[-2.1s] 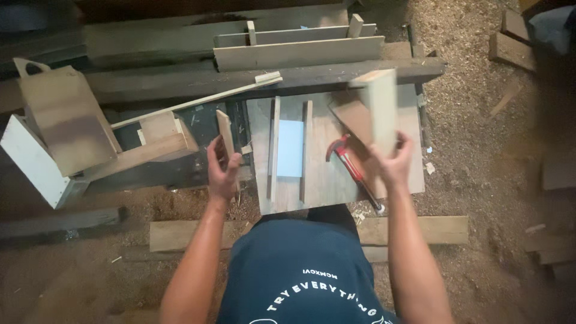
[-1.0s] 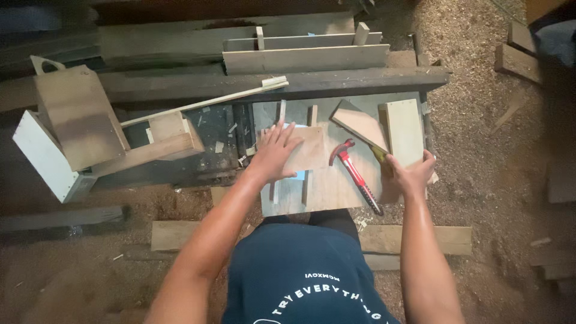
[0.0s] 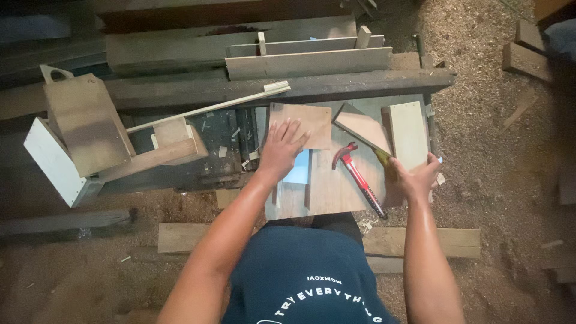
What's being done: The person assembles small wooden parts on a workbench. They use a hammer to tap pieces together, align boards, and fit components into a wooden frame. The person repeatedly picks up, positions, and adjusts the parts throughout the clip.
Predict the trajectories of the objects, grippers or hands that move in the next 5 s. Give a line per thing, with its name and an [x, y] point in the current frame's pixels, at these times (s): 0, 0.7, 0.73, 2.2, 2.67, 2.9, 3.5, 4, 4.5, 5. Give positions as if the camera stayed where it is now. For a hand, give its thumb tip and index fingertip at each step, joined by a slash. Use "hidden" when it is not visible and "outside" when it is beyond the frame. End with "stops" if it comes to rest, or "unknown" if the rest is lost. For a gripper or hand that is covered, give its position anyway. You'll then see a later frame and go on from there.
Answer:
square brown plywood panel: [300, 126] [300, 130] [300, 132] [298, 173] [300, 174] [297, 175] [300, 179] [299, 174] [289, 173] [291, 173]
left hand: [301, 150]/[308, 134] [297, 153]/[308, 138] [296, 156]/[308, 141] [298, 203]/[307, 183] [298, 202]/[307, 182] [297, 201]/[304, 183] [297, 184]/[289, 159] [295, 178]/[286, 158] [293, 176]/[282, 159] [295, 169]/[282, 158]
right hand: [392, 160]/[429, 153] [392, 159]/[430, 152] [392, 159]/[430, 152] [361, 175]/[368, 166] [359, 183]/[362, 170] [359, 186]/[360, 170] [355, 187]/[358, 171] [356, 186]/[359, 174] [348, 187]/[358, 177] [306, 186]/[298, 171]

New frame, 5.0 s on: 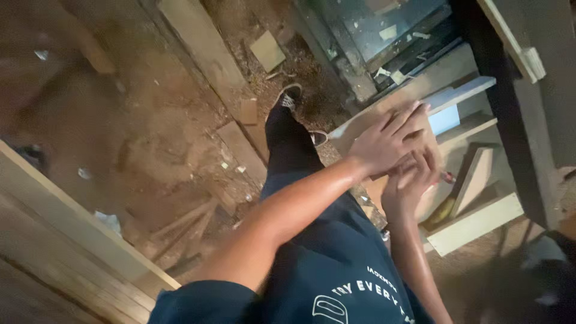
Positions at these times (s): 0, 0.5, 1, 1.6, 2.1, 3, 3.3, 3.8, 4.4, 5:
square brown plywood panel: [402, 144] [407, 159] [390, 144] [383, 147] [385, 148] [387, 152] [416, 179] stops
white board with end blocks: outside outside outside outside outside outside outside outside outside [539, 207]
left hand: [413, 148]/[423, 128] [408, 151]/[404, 127] [403, 138]/[418, 131] [391, 148]/[415, 147] [384, 152]/[407, 148] [365, 138]/[375, 129] [291, 56]/[291, 51] outside [332, 86]/[331, 58] [446, 153]/[441, 152]
right hand: [402, 170]/[418, 155] [403, 151]/[407, 138] [410, 164]/[420, 148] [408, 173]/[418, 160] [405, 170]/[424, 155] [388, 162]/[409, 146] [355, 137]/[360, 118] [294, 31]/[293, 12] [425, 93]/[429, 63] [434, 195]/[454, 183]

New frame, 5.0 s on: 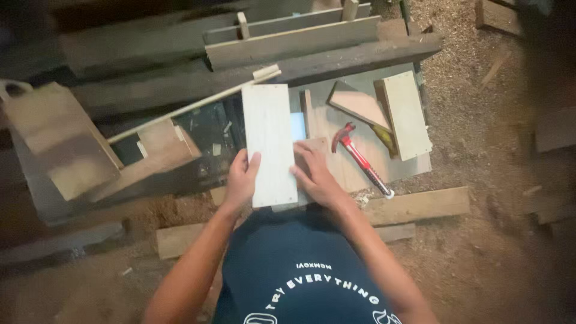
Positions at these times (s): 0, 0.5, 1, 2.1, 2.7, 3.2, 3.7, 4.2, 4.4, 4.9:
square brown plywood panel: [312, 157] [346, 122] [362, 112] stops
white board with end blocks: [270, 145] [239, 142] [280, 139] [297, 138] [296, 139] [297, 136] [276, 139] [273, 147] [282, 149] [289, 158]
two-rail wooden frame with panel: [300, 133] [300, 133] [300, 133] [300, 133] [300, 133] [300, 133] [299, 142] [301, 151] [303, 149] [302, 161]
left hand: [258, 153]/[263, 151] [228, 162]/[233, 157] [267, 157]/[271, 153] [285, 158]/[281, 147] [284, 159]/[278, 148] [281, 158]/[272, 140] [294, 139]/[250, 133] [282, 155]/[293, 141] [275, 154]/[290, 142] [275, 173]/[293, 152]
right hand: [291, 173]/[295, 148] [326, 147]/[352, 111] [318, 144]/[320, 138] [296, 161]/[321, 132] [297, 160]/[318, 135] [300, 159]/[315, 139] [306, 157]/[299, 144] [310, 153]/[296, 148] [316, 155]/[294, 158] [317, 168]/[301, 164]

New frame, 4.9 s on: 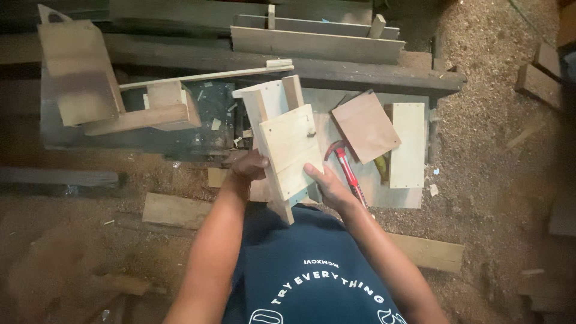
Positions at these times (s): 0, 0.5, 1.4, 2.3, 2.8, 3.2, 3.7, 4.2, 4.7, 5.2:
white board with end blocks: [277, 144] [292, 141] [299, 142] [301, 138] [300, 140] [311, 138] [302, 145] [292, 148] [297, 144] [307, 141]
two-rail wooden frame with panel: [291, 151] [294, 142] [262, 151] [283, 141] [286, 142] [264, 151] [270, 169] [283, 161] [273, 157] [274, 141]
left hand: [267, 161]/[292, 148] [288, 144]/[290, 139] [255, 149]/[247, 141] [306, 141]/[295, 126] [276, 144]/[260, 130] [251, 157]/[247, 143] [269, 163]/[269, 147] [267, 157]/[278, 148] [267, 162]/[272, 144] [284, 164]/[288, 150]
right hand: [308, 166]/[296, 160] [305, 158]/[301, 151] [309, 158]/[314, 160] [315, 156]/[310, 151] [316, 158]/[314, 152] [330, 156]/[328, 150] [333, 157]/[335, 149] [323, 157]/[331, 153] [326, 156]/[331, 150] [335, 154]/[338, 148]

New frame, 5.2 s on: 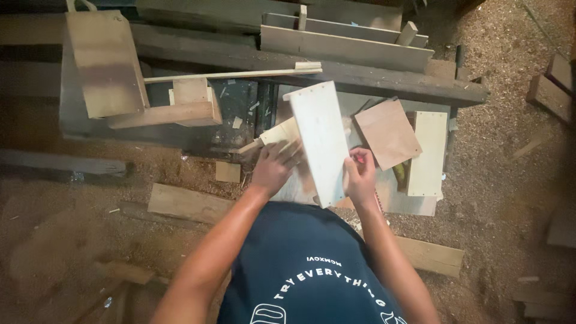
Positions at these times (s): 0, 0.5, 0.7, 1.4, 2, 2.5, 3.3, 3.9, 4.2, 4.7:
white board with end blocks: [320, 143] [296, 144] [299, 142] [304, 148] [302, 144] [304, 143] [301, 144] [299, 145] [301, 143] [320, 129]
two-rail wooden frame with panel: [286, 141] [289, 149] [291, 147] [297, 150] [296, 146] [298, 145] [299, 144] [299, 144] [299, 143] [293, 143]
left hand: [295, 166]/[301, 151] [251, 157]/[245, 160] [269, 161]/[266, 166] [296, 152]/[279, 148] [293, 150]/[275, 141] [296, 148]/[276, 141] [291, 146]/[277, 138] [291, 146]/[276, 141] [292, 144]/[275, 139] [265, 134]/[273, 138]
right hand: [348, 159]/[351, 153] [321, 153]/[326, 148] [323, 156]/[330, 150] [313, 149]/[326, 136] [308, 148]/[326, 139] [310, 151]/[325, 135] [308, 152]/[323, 137] [302, 176]/[316, 149] [295, 185]/[318, 153] [345, 179]/[335, 153]

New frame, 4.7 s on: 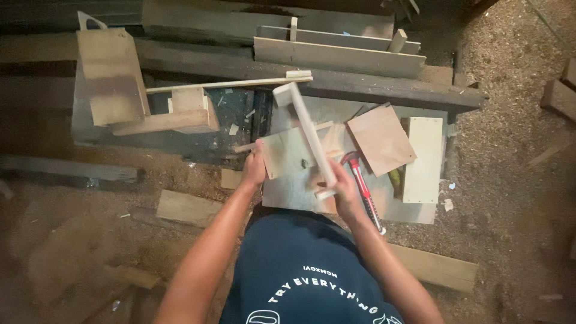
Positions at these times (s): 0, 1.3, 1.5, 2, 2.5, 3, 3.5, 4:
square brown plywood panel: [382, 140] [382, 140] [382, 140] [382, 140] [382, 140] [382, 140] [392, 136] [363, 150]
white board with end blocks: [309, 138] [350, 159] [339, 156] [317, 153] [327, 78] [345, 72] [348, 81] [348, 81]
two-rail wooden frame with panel: [288, 152] [287, 157] [287, 157] [287, 157] [286, 153] [296, 162] [301, 158] [302, 162]
left hand: [258, 143]/[269, 148] [324, 174]/[323, 168] [334, 194]/[330, 175] [300, 209]/[294, 186] [260, 185]/[260, 173] [261, 183]/[265, 172] [275, 179]/[270, 163] [273, 171]/[269, 158]
right hand: [332, 186]/[325, 161] [370, 154]/[330, 147] [369, 163]/[334, 159] [354, 157]/[327, 155] [341, 110]/[374, 81] [379, 112]/[401, 97] [383, 157]/[388, 147] [370, 175]/[371, 165]

